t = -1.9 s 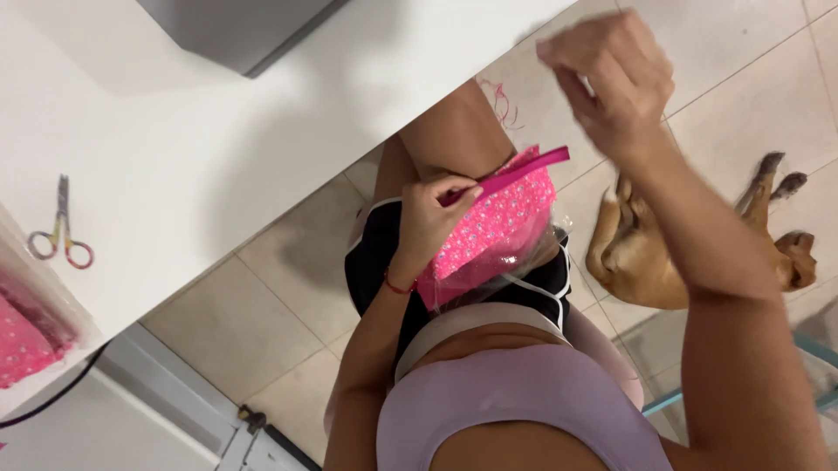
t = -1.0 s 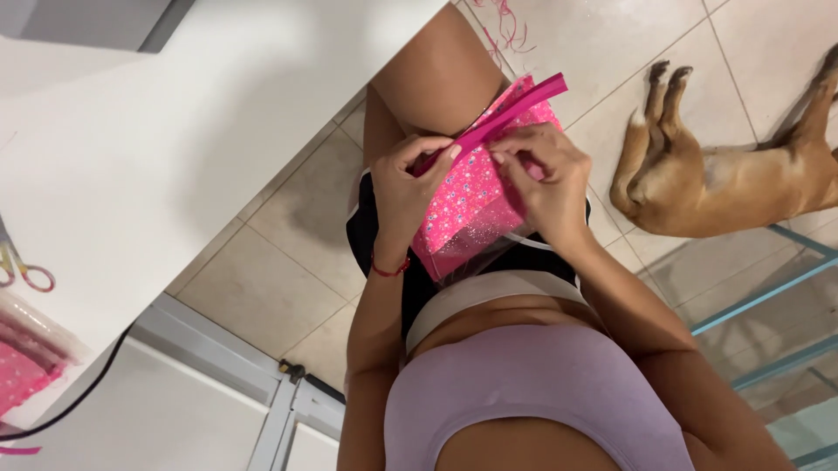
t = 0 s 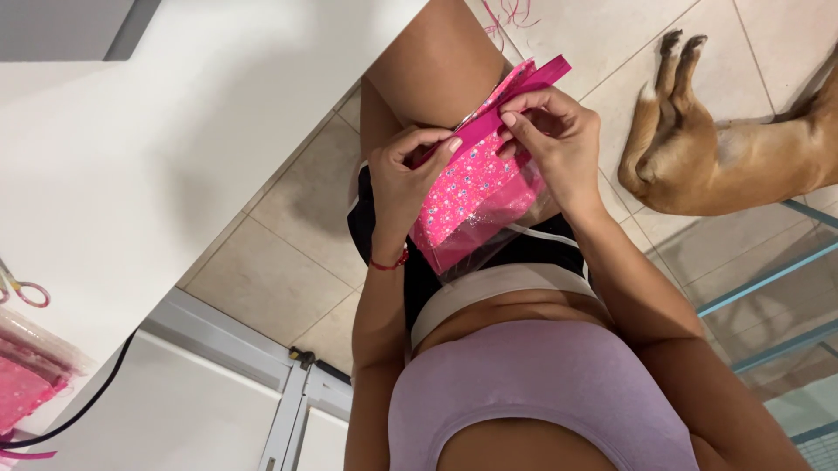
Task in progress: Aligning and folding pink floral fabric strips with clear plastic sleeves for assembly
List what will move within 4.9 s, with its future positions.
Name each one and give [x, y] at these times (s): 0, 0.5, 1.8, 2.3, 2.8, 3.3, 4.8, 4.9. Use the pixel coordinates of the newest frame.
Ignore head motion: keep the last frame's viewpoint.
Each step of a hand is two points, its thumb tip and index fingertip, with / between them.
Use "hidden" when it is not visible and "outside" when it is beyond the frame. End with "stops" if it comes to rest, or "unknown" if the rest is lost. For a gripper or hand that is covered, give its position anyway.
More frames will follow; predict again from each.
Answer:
pink floral fabric and clear plastic panel with magenta trim: [474, 181] [476, 178] [487, 186] [479, 180] [477, 183] [483, 181] [527, 206] [532, 208]
left hand: [464, 142]/[457, 133] [459, 137]/[453, 131] [461, 144]/[463, 145] [456, 144]/[453, 136] [456, 148]/[458, 138] [475, 122]/[453, 110] [537, 191]/[536, 181] [538, 192]/[538, 187]
right hand: [504, 115]/[507, 109] [500, 145]/[500, 143] [468, 147]/[468, 140] [472, 154]/[477, 147] [469, 148]/[473, 144] [473, 155]/[480, 144] [575, 171]/[594, 162] [577, 186]/[586, 174]

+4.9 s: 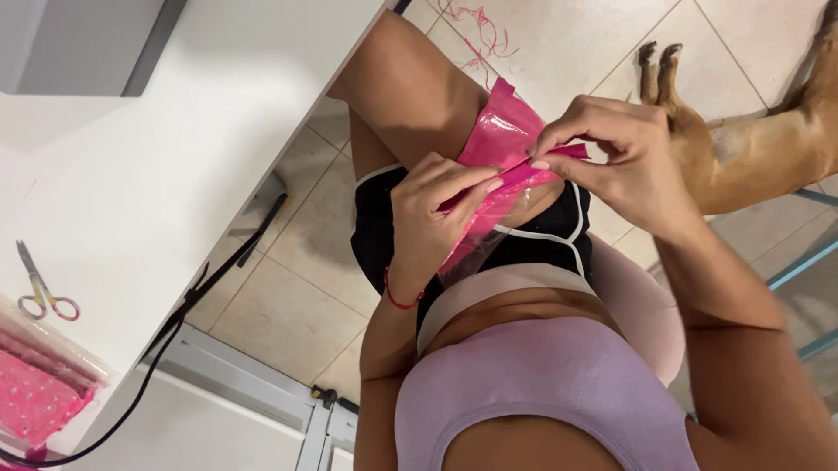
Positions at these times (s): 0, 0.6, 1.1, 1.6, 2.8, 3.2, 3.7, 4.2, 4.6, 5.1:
pink floral fabric and clear plastic panel with magenta trim: [495, 191] [510, 188] [512, 184] [509, 193] [534, 214] [479, 184] [474, 175] [469, 182] stops
left hand: [500, 177]/[498, 171] [513, 191]/[515, 189] [511, 193]/[514, 189] [516, 200]/[504, 187] [509, 219]/[513, 219] [436, 126]/[439, 129] [442, 121]/[439, 116] [433, 126]/[430, 120] stops
right hand: [532, 165]/[537, 153] [560, 185]/[556, 168] [560, 195]/[556, 175] [560, 195]/[568, 186] [573, 194]/[590, 182] [465, 102]/[470, 79] [464, 98]/[462, 79] outside outside outside

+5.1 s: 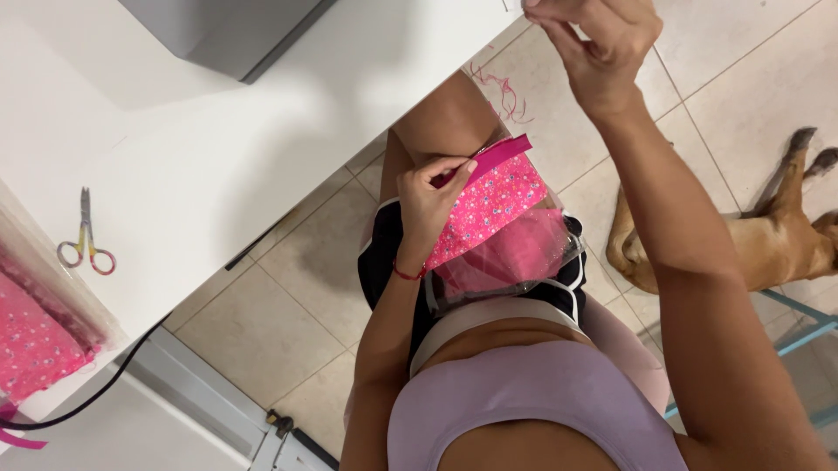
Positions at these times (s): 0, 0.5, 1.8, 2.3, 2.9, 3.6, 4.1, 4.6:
pink floral fabric and clear plastic panel with magenta trim: [495, 218] [496, 218] [487, 228] [488, 227] [491, 232] [490, 234] [490, 236] [485, 228]
left hand: [474, 166]/[472, 163] [469, 166]/[467, 162] [458, 169]/[457, 171] [460, 171]/[458, 173] [464, 174]/[462, 176] [463, 180]/[459, 177] [461, 184]/[460, 182] [457, 176]/[454, 172]
right hand: [526, 6]/[535, 10] [534, 49]/[537, 71] [468, 181]/[470, 171] stops

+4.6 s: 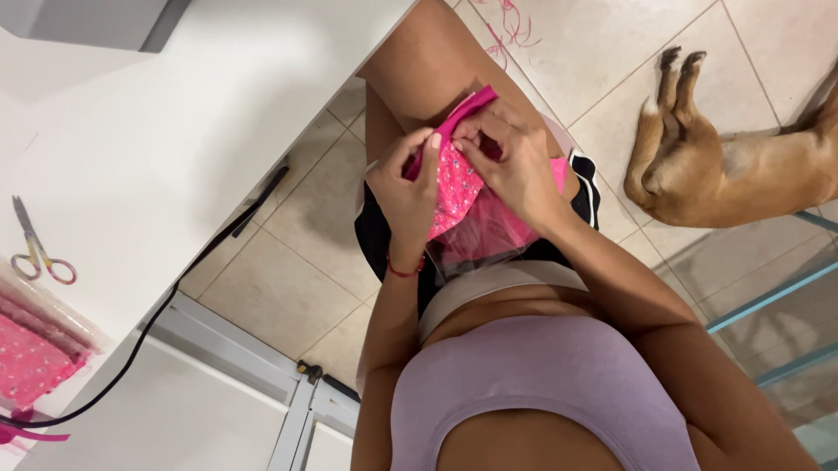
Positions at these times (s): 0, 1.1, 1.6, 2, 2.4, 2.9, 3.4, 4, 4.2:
pink floral fabric and clear plastic panel with magenta trim: [477, 194] [478, 202] [478, 200] [483, 196] [495, 214] [510, 234] [511, 238] stops
left hand: [440, 136]/[436, 132] [448, 143]/[456, 137] [444, 141]/[450, 131] [436, 147]/[444, 139] [476, 187]/[465, 174] [502, 191]/[499, 184] [497, 187]/[494, 180] [500, 196]/[500, 189] [494, 192]/[500, 190]
right hand: [453, 143]/[454, 134] [460, 153]/[462, 147] [464, 158]/[469, 143] [494, 128]/[507, 89] [504, 170]/[515, 149] [513, 189]/[526, 177] [525, 194]/[524, 192] [521, 194]/[523, 186] [522, 198]/[514, 182]

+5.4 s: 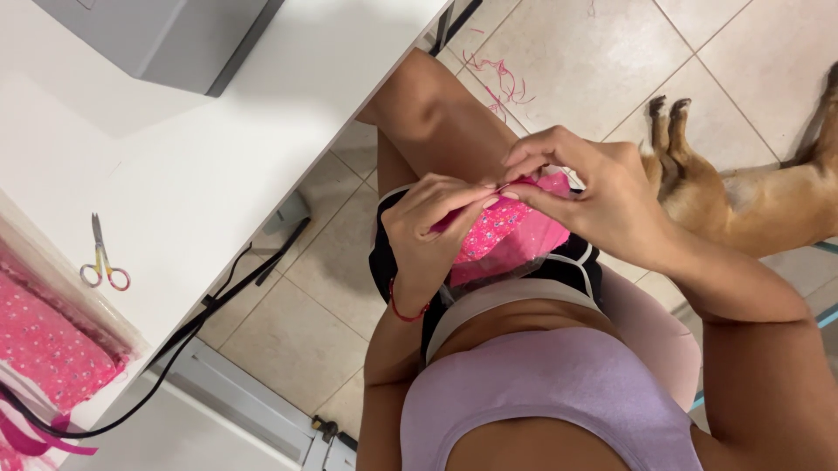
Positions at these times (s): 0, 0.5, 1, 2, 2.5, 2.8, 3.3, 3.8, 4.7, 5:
pink floral fabric and clear plastic panel with magenta trim: [504, 229] [502, 229] [486, 219] [457, 206] [460, 211] [457, 210] [465, 210] [462, 208] [465, 213] [482, 209]
left hand: [494, 193]/[492, 188] [490, 190]/[489, 188] [438, 149]/[440, 147] [429, 120]/[425, 117] [428, 124]/[429, 121] [425, 126]/[428, 122] [442, 129]/[441, 123] [436, 127]/[438, 121] [447, 135]/[447, 129] [448, 148]/[459, 130]
right hand: [505, 199]/[509, 163] [503, 192]/[512, 182] [451, 14]/outside [434, 157]/[436, 150] [455, 129]/[453, 130] [456, 132]/[451, 125] [455, 129]/[453, 125] [447, 135]/[449, 129] [449, 138]/[454, 131] [467, 140]/[467, 119]

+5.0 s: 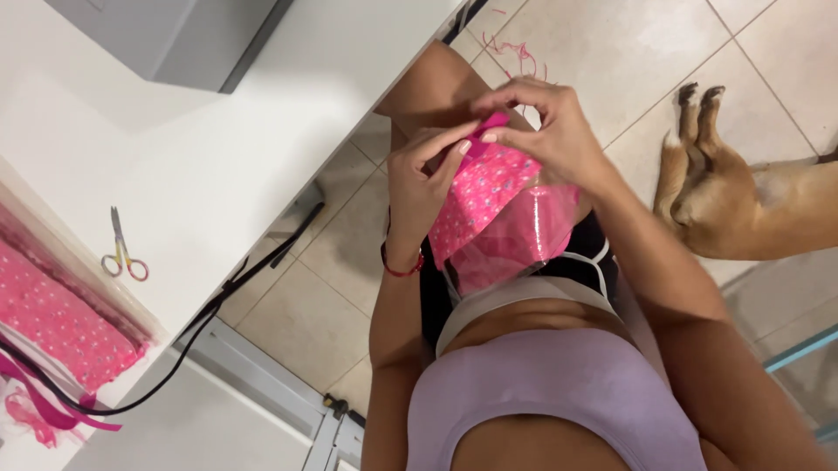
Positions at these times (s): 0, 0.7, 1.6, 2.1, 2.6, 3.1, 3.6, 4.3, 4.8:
pink floral fabric and clear plastic panel with magenta trim: [498, 207] [514, 206] [527, 192] [530, 214] [557, 296] [488, 198] [478, 188] [481, 169] [491, 182]
left hand: [464, 143]/[476, 125] [441, 209]/[433, 212] [400, 188]/[407, 185] [389, 248]/[379, 214] [539, 286]/[548, 251] [324, 263]/[316, 219] [394, 211]/[395, 219] [392, 153]/[363, 136] [584, 43]/[579, 39]
right hand: [485, 135]/[485, 112] [591, 100]/[597, 101] [659, 77]/[667, 81] [707, 73]/[728, 77] unknown

